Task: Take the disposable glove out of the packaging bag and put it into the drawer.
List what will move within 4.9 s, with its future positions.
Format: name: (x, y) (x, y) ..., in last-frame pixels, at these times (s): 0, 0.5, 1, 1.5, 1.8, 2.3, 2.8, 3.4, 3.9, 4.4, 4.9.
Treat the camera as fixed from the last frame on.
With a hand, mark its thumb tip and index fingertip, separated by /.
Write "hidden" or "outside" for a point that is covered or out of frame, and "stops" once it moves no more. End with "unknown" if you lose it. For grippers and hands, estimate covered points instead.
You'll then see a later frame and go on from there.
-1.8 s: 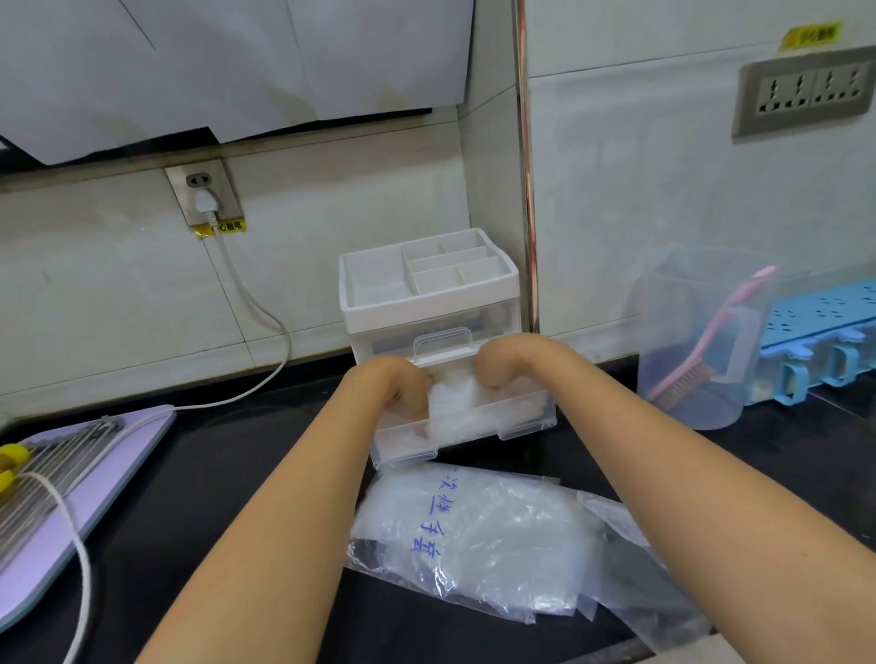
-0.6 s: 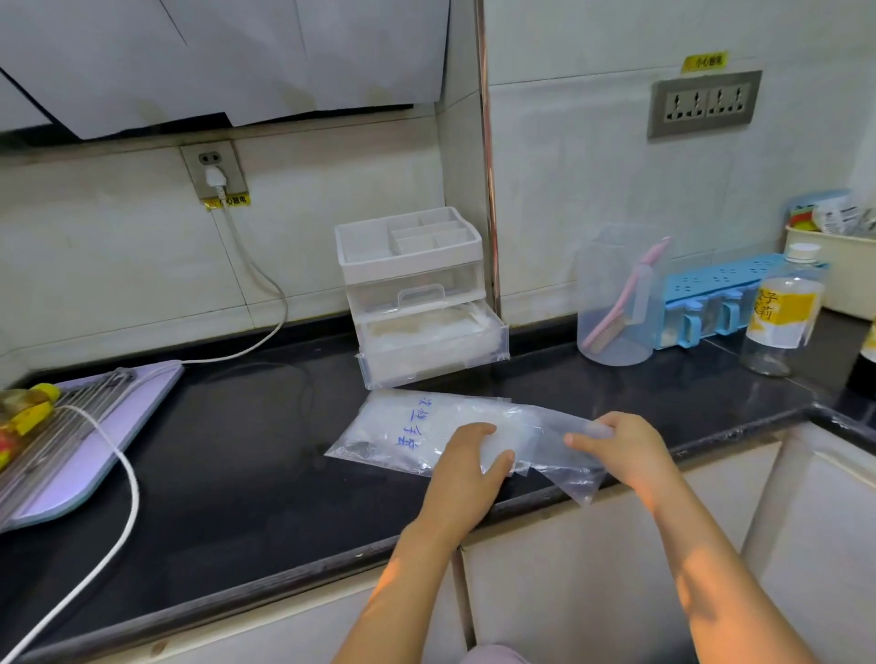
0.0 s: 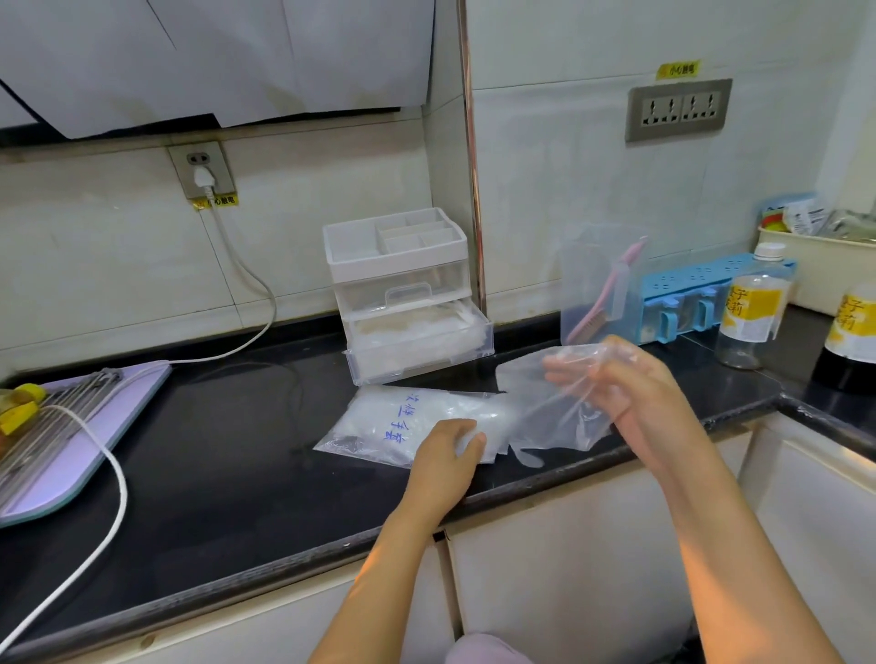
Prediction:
clear disposable glove: (550, 400) (537, 447) (546, 438) (510, 405) (454, 383) (408, 318) (431, 329) (418, 349) (419, 348) (423, 343) (422, 330)
left hand: (478, 433)/(475, 419) (462, 365)/(511, 397) (503, 431)/(462, 426) (452, 381)/(444, 385) (399, 332)/(394, 336) (363, 221)/(359, 206) (421, 336)/(410, 336) (410, 347)/(428, 339) (384, 357)/(412, 332) (384, 350)/(402, 330) (380, 317)/(385, 317)
right hand: (578, 366)/(559, 365) (541, 398)/(546, 401) (524, 408)/(514, 376) (515, 351)/(515, 345) (473, 306)/(477, 307) (443, 266)/(447, 275) (457, 293)/(461, 300) (428, 336)/(411, 348) (444, 347)/(440, 327) (431, 321)/(431, 311) (469, 334)/(490, 346)

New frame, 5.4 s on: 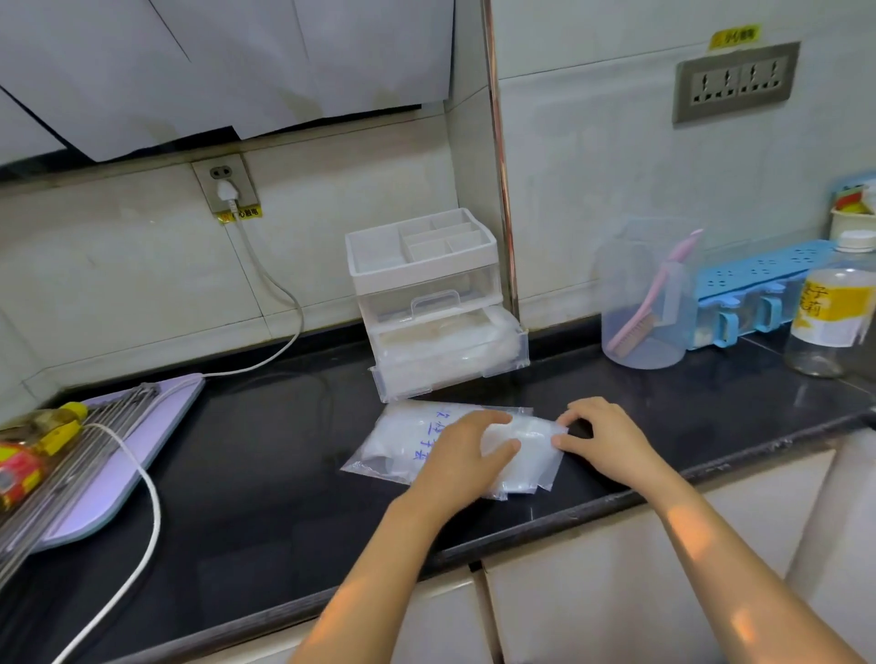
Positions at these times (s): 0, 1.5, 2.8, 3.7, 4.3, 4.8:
clear glove packaging bag with blue writing: (441, 444) (449, 446) (459, 449) stops
clear disposable glove: (538, 449) (621, 403) (497, 377) (451, 323) (461, 344) (449, 353)
left hand: (514, 438)/(511, 414) (515, 456)/(514, 431) (455, 355)/(451, 357) (436, 348)/(433, 349) (449, 352)/(435, 352) (439, 347)/(450, 343)
right hand: (553, 441)/(556, 432) (630, 367)/(602, 339) (513, 318)/(506, 310) (505, 298)/(482, 312) (450, 322)/(444, 330) (467, 352)/(451, 335)

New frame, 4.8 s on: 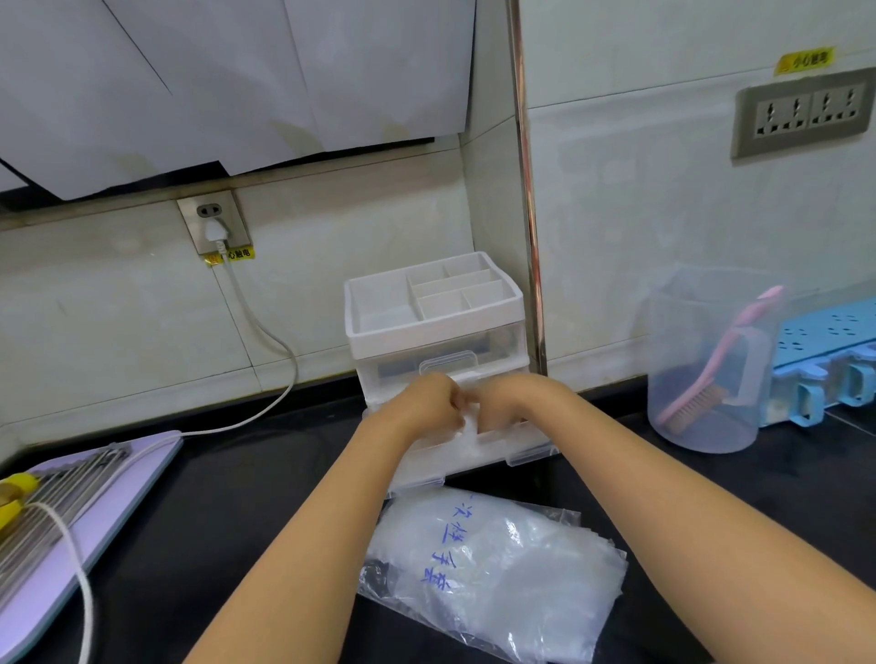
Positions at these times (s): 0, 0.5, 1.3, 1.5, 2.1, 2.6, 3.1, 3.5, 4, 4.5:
clear glove packaging bag with blue writing: (479, 568) (479, 568) (479, 568) (479, 568) (461, 565) (455, 573) (458, 570) (464, 573) (466, 578) (475, 582)
clear disposable glove: (465, 433) (453, 418) (485, 421) (485, 421) hidden hidden hidden hidden hidden hidden
clear disposable glove: hidden hidden hidden hidden hidden (571, 594) (601, 584) (680, 601) (732, 596) outside
left hand: (453, 422)/(466, 415) (435, 441)/(421, 429) (453, 417)/(434, 422) (468, 426)/(446, 450) (554, 610)/(545, 562) (544, 611)/(564, 557) (546, 609)/(545, 555) (552, 613)/(569, 564) (581, 649)/(569, 581) outside/(634, 502)
right hand: (487, 430)/(467, 403) (491, 426)/(490, 424) (500, 390)/(527, 415) (548, 462)/(578, 481) (565, 591)/(568, 549) (568, 584)/(560, 582) (657, 522)/(648, 522) (791, 550)/(740, 560) (793, 588)/(788, 542) (721, 505)/(716, 404)

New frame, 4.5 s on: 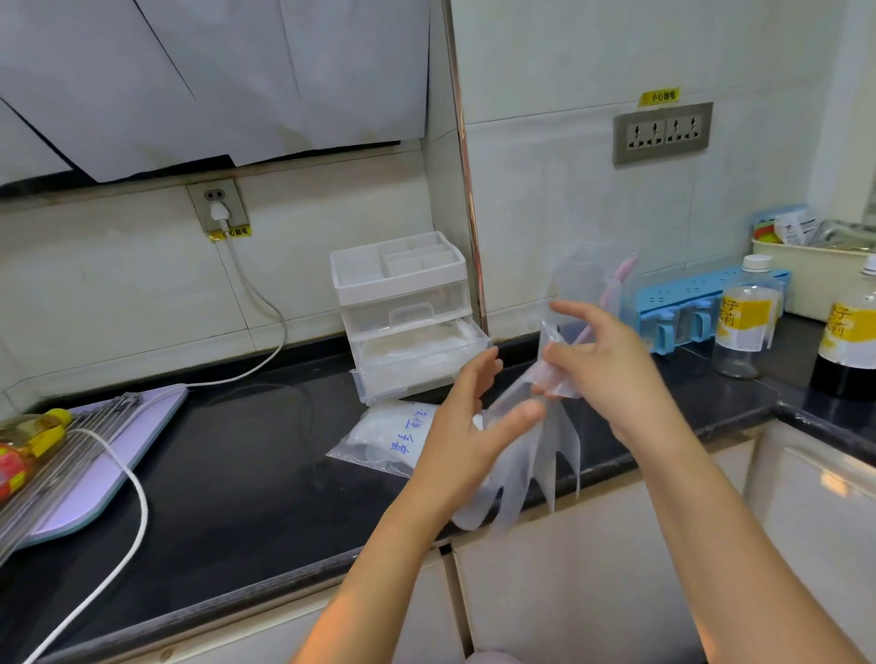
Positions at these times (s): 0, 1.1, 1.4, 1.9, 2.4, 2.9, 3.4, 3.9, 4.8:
clear disposable glove: (537, 431) (433, 449) (433, 392) (426, 320) (436, 339) (433, 357) (423, 354) (425, 353) (432, 355)
left hand: (539, 406)/(503, 348) (421, 385)/(430, 390) (392, 371)/(394, 375) (399, 295)/(406, 300) (416, 346)/(411, 346) (426, 365)/(412, 355) (404, 363)/(395, 365) (398, 360)/(393, 361) (427, 345)/(419, 354)
right hand: (545, 345)/(547, 296) (439, 390)/(441, 391) (448, 323)/(448, 339) (438, 275)/(437, 287) (448, 307)/(458, 318) (429, 340)/(422, 346) (444, 352)/(448, 356) (444, 331)/(441, 337) (453, 339)/(440, 344)

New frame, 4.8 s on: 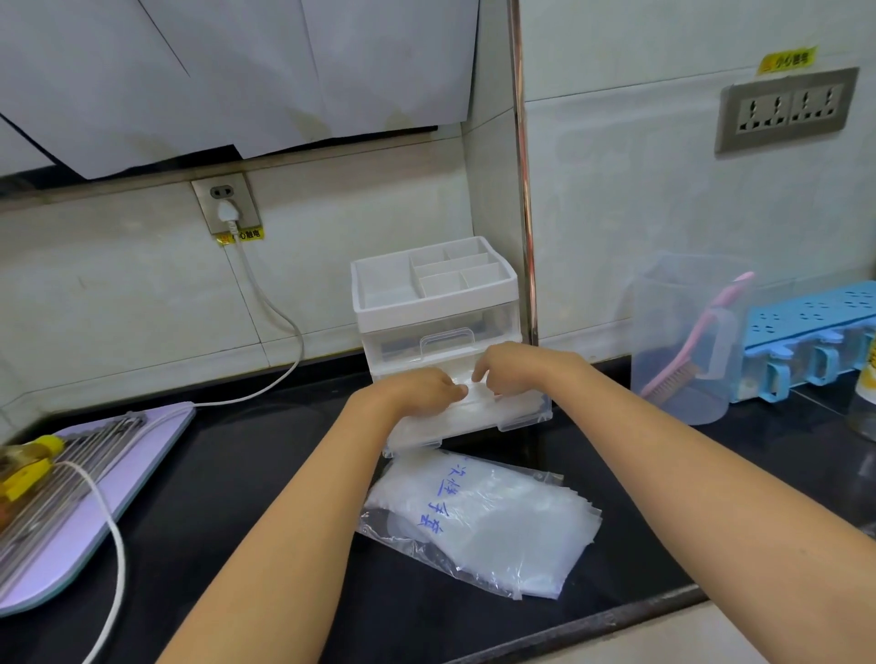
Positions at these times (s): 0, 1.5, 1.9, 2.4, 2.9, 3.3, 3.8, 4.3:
clear glove packaging bag with blue writing: (472, 518) (472, 518) (453, 508) (453, 507) (457, 509) (457, 502) (463, 511) (476, 521)
clear disposable glove: hidden hidden hidden (562, 506) (590, 502) (628, 505) (710, 525) (629, 502)
left hand: (466, 386)/(456, 392) (494, 414)/(499, 409) (564, 540)/(551, 489) (571, 535)/(551, 477) (582, 541)/(551, 482) (578, 542)/(545, 483) (530, 451)/(540, 456) (581, 471)/(572, 467)
right hand: (499, 377)/(482, 379) (542, 435)/(553, 436) (559, 499)/(561, 491) (572, 488)/(563, 494) (644, 466)/(623, 460) (624, 472)/(617, 479) (612, 452)/(593, 438) (555, 442)/(493, 380)

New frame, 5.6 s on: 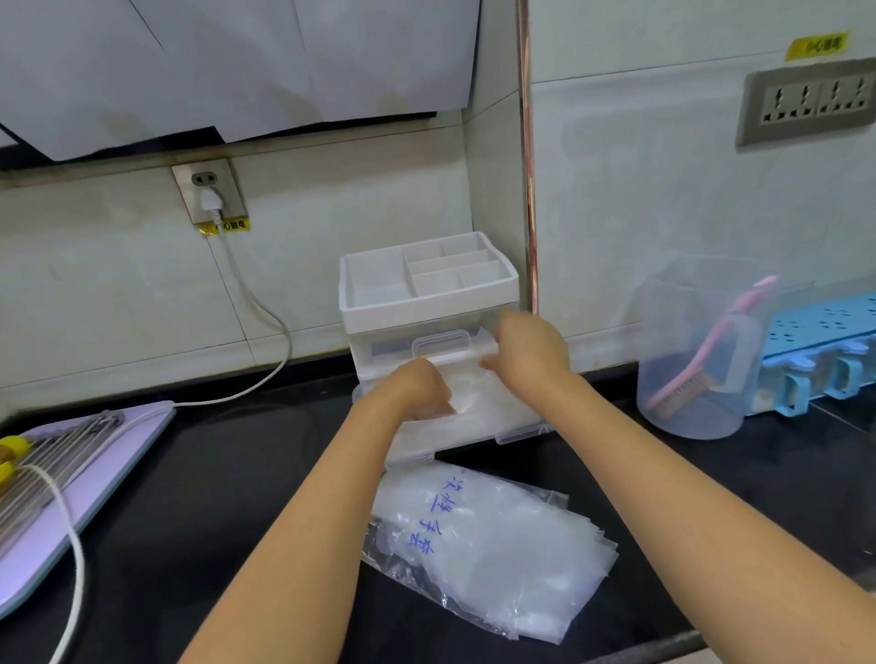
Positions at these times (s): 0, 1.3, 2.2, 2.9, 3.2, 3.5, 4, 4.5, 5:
clear glove packaging bag with blue writing: (472, 542) (472, 542) (444, 528) (446, 535) (448, 534) (447, 532) (442, 539) (462, 552) (462, 552)
clear disposable glove: (469, 386) (469, 396) (449, 406) hidden hidden hidden hidden hidden hidden
clear disposable glove: hidden hidden hidden (567, 563) (606, 559) (654, 584) outside (656, 604) (524, 505)
left hand: (448, 408)/(443, 399) (452, 401)/(428, 387) (545, 582)/(539, 554) (551, 583)/(546, 531) (542, 574)/(544, 535) (541, 577)/(542, 537) (510, 545)/(540, 549) (555, 527)/(567, 501) (448, 439)/(433, 444)
right hand: (486, 353)/(500, 341) (478, 361)/(481, 376) (556, 555)/(563, 516) (569, 536)/(569, 541) (656, 516)/(648, 507) (675, 524)/(663, 543) (552, 515)/(528, 528) (530, 481)/(488, 469) (535, 398)/(536, 402)

